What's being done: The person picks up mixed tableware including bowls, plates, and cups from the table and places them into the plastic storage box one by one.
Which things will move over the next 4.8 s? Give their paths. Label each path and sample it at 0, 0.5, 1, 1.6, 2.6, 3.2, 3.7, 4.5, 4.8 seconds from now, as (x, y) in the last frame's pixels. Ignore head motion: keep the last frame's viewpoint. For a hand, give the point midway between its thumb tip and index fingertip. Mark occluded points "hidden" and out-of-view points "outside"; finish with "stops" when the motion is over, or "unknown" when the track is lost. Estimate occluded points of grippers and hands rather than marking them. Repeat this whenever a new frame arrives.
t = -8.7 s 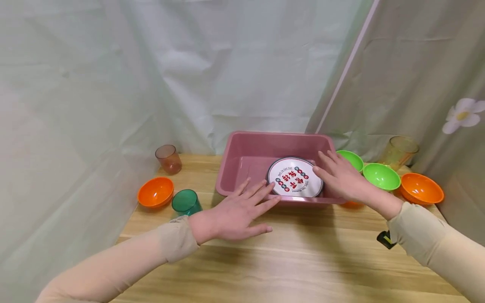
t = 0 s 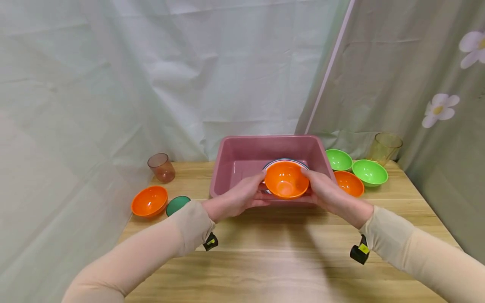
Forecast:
orange plastic bowl: (286, 180) (284, 180) (281, 181) (278, 175) (278, 164) (284, 159) (286, 163) (289, 168) (290, 173)
left hand: (262, 176) (262, 174) (262, 174) (257, 166) (259, 156) (267, 151) unknown
right hand: (291, 169) (286, 170) (285, 172) (293, 173) (295, 195) (297, 196) unknown

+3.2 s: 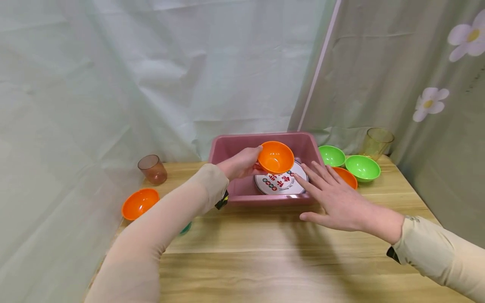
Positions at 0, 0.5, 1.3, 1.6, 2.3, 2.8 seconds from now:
orange plastic bowl: (276, 157) (278, 161) (282, 167) (283, 171) stops

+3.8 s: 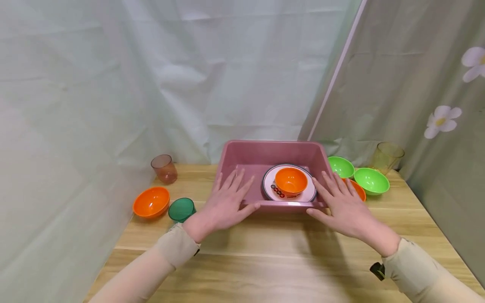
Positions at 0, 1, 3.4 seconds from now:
left hand: (249, 191) (257, 197) (359, 240)

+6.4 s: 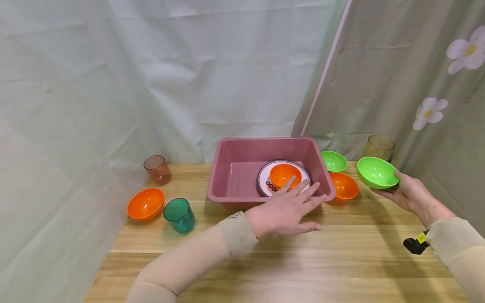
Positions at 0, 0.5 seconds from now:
green plastic bowl: (377, 173) (360, 169)
left hand: (318, 212) (294, 196)
right hand: (384, 169) (361, 161)

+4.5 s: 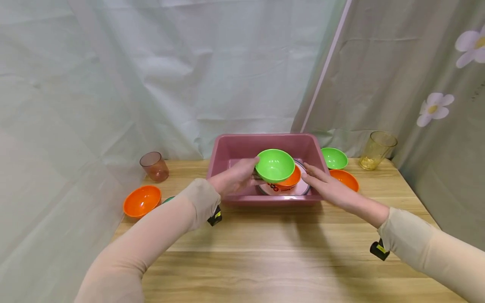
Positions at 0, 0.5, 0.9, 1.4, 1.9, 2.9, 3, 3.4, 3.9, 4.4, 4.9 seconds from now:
green plastic bowl: (274, 166) (276, 161) (280, 160) (285, 162) (285, 163) (285, 170) (285, 170) (285, 172) stops
left hand: (255, 160) (258, 155) (262, 154) (269, 153) (267, 157) (264, 164) (264, 164) (262, 164) (263, 167) (269, 145) (274, 163)
right hand: (295, 169) (293, 181) (294, 186) unknown

